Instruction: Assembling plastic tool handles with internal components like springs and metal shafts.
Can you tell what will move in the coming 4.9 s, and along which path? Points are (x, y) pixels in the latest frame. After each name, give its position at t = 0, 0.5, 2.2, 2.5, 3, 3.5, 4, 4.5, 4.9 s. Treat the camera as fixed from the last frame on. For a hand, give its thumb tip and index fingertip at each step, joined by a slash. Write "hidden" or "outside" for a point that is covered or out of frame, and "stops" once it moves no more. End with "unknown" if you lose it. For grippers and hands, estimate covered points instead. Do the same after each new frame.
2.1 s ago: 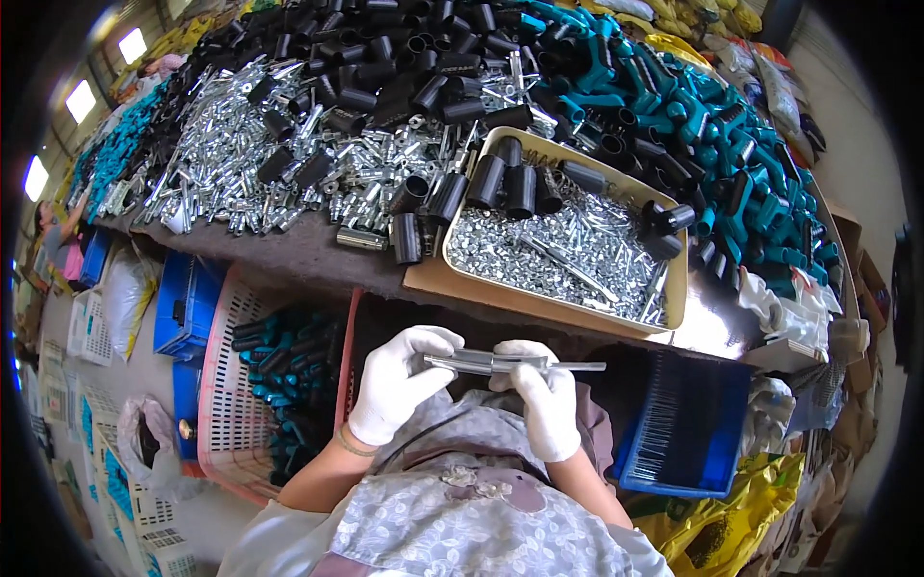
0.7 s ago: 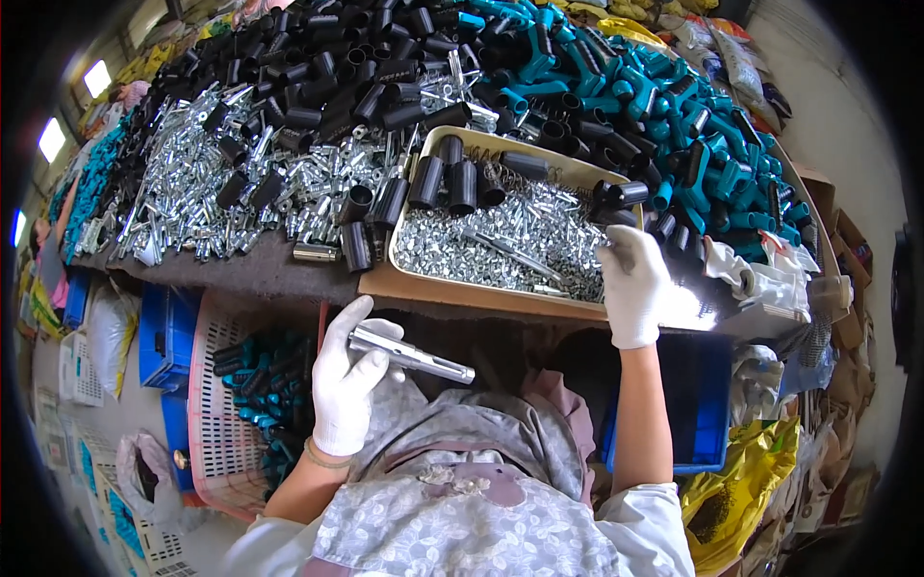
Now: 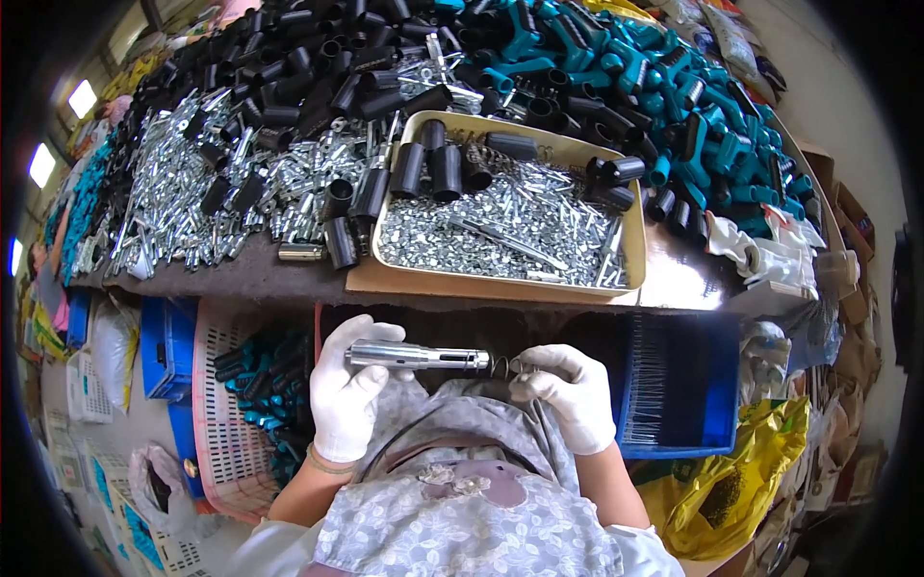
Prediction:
slotted metal tube assembly: (416, 356) (441, 378) (477, 398) (468, 385) (404, 365) (416, 385) (443, 414) (445, 417) (452, 418)
short coil spring: (500, 365) (494, 380) (508, 389) (496, 368) (436, 328) (458, 357) (483, 405) (489, 406) (493, 408)
thin metal rod: hidden hidden hidden (623, 370) (460, 391) (518, 365) (522, 392) (526, 393) (519, 398)
left hand: (381, 369)/(367, 317) (415, 394)/(421, 357) (465, 417)/(466, 393) (469, 417)/(466, 384) (413, 395)/(400, 356) (423, 409)/(413, 372) (443, 425)/(442, 396) (448, 432)/(448, 407) (448, 437)/(447, 407)
right hand: (526, 380)/(522, 359) (517, 380)/(503, 365) (640, 371)/(639, 370) (638, 366)/(638, 359) (469, 404)/(458, 380) (546, 377)/(544, 369) (527, 403)/(526, 391) (526, 405)/(524, 392) (512, 413)/(517, 397)

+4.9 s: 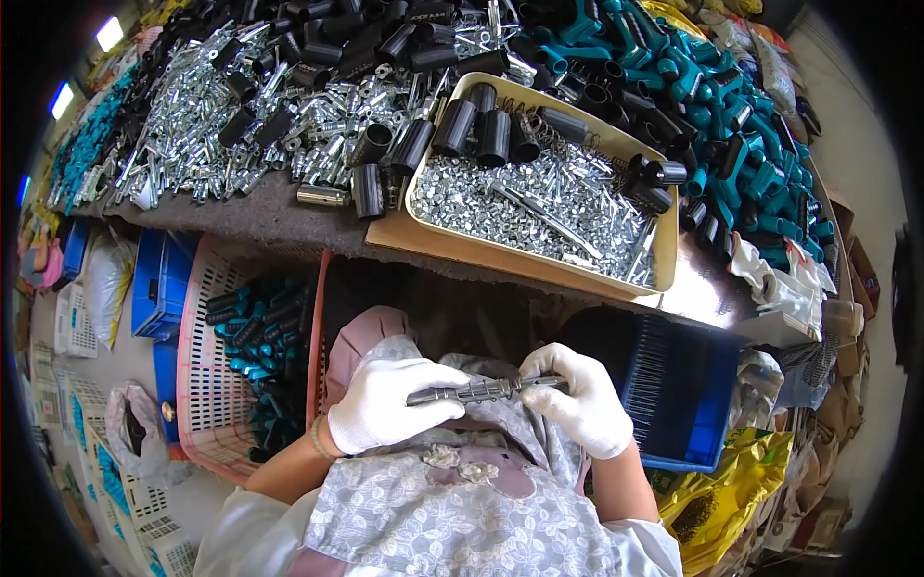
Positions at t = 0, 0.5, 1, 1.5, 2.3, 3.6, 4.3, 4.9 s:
slotted metal tube assembly: (458, 392) (464, 393) (459, 383) (455, 375) (457, 377) (468, 417) hidden hidden
short coil spring: (502, 388) (510, 386) (505, 373) (495, 369) (501, 367) hidden hidden hidden
teal slotted plastic sleeve: hidden hidden hidden hidden (750, 194) (513, 418) (524, 394) (481, 386)
left hand: (451, 412)/(454, 380) (459, 413)/(463, 382) (462, 398)/(462, 371) (452, 394)/(452, 366) (454, 395)/(453, 367) (496, 450)/(509, 388) (512, 421)/(521, 374) (491, 404)/(492, 368)
right hand: (522, 397)/(528, 380) (527, 398)/(534, 364) (518, 412)/(517, 374) (687, 296)/(686, 278) (750, 202)/(758, 195) (526, 423)/(513, 385) (633, 221)/(629, 219) (509, 391)/(510, 378)

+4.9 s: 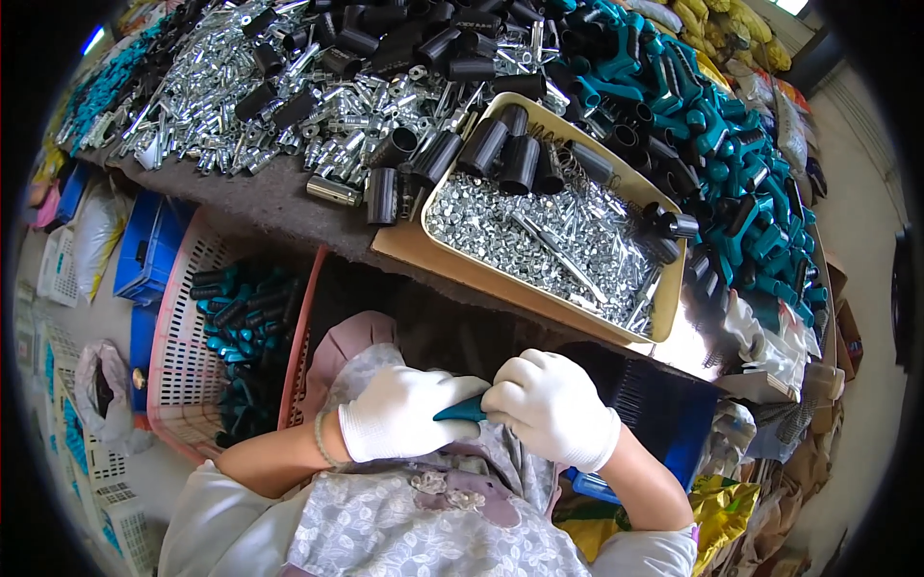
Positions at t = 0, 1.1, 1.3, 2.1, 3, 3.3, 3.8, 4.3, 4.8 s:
teal slotted plastic sleeve: (468, 410) (473, 385) (473, 393) (469, 387) (444, 387) (450, 396) (454, 398) stops
left hand: (475, 428)/(480, 393) (456, 409)/(465, 366) (453, 424)/(463, 374) (447, 420)/(456, 368) (435, 384)/(466, 320) (439, 404)/(475, 334) (443, 391)/(477, 337) (458, 413)/(478, 342) (456, 430)/(468, 342)
right hand: (496, 418)/(498, 405) (568, 270)/(571, 262) (558, 251)/(563, 240) (529, 219)/(535, 215) (455, 368)/(470, 365) (462, 378)/(473, 373) (465, 408)/(482, 376) (468, 418)/(479, 379) (474, 421)/(469, 383)

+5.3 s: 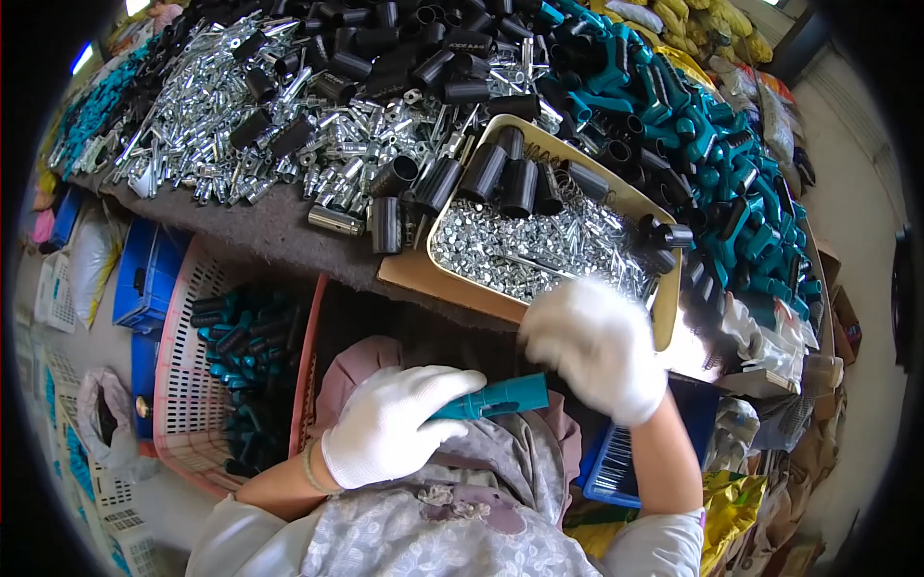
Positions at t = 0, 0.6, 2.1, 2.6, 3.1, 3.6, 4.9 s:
slotted metal tube assembly: hidden hidden (421, 420) (394, 413) (364, 404) (351, 406) hidden
teal slotted plastic sleeve: (491, 400) (485, 368) (468, 333) (474, 328) (391, 306) (364, 314) (521, 411)
black plastic grip sleeve: (394, 176) (394, 176) (394, 176) (394, 176) (394, 176) (419, 255) (521, 410)
left hand: (464, 428)/(478, 379) (459, 410)/(461, 362) (450, 369)/(457, 331) (444, 369)/(461, 332) (344, 334)/(403, 310) (339, 339)/(383, 319) (522, 450)/(526, 387)
right hand: (539, 340)/(535, 327) (526, 235)/(531, 232) (473, 360)/(478, 343) (466, 355)/(461, 313) (415, 261)/(414, 239) (441, 261)/(439, 211) (641, 207)/(644, 198)

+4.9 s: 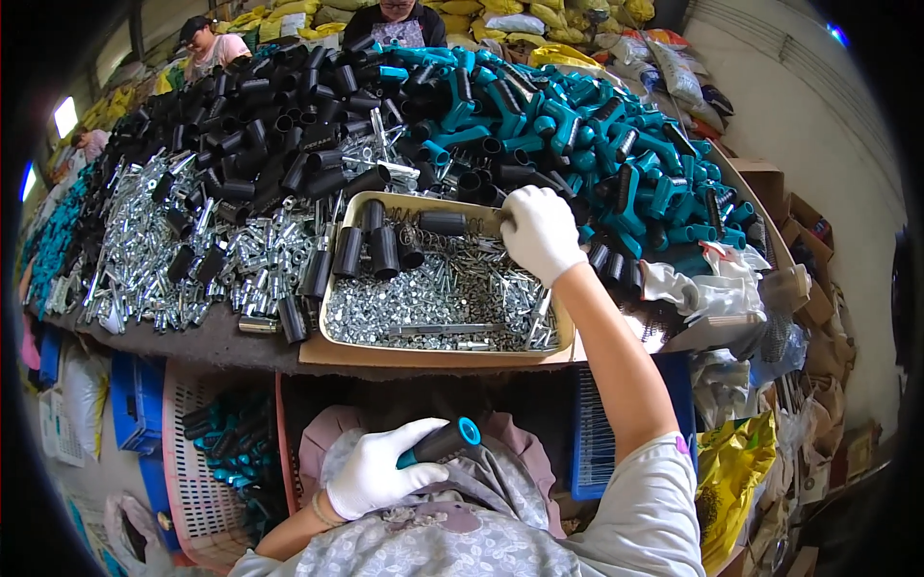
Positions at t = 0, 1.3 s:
teal slotted plastic sleeve: (440, 443) (426, 426)
black plastic grip sleeve: (442, 441) (428, 424)
long dark coil spring: (495, 215) (467, 399)
left hand: (451, 476)/(440, 421) (442, 460)/(426, 407)
right hand: (513, 221)/(515, 212) (658, 212)/(643, 201)

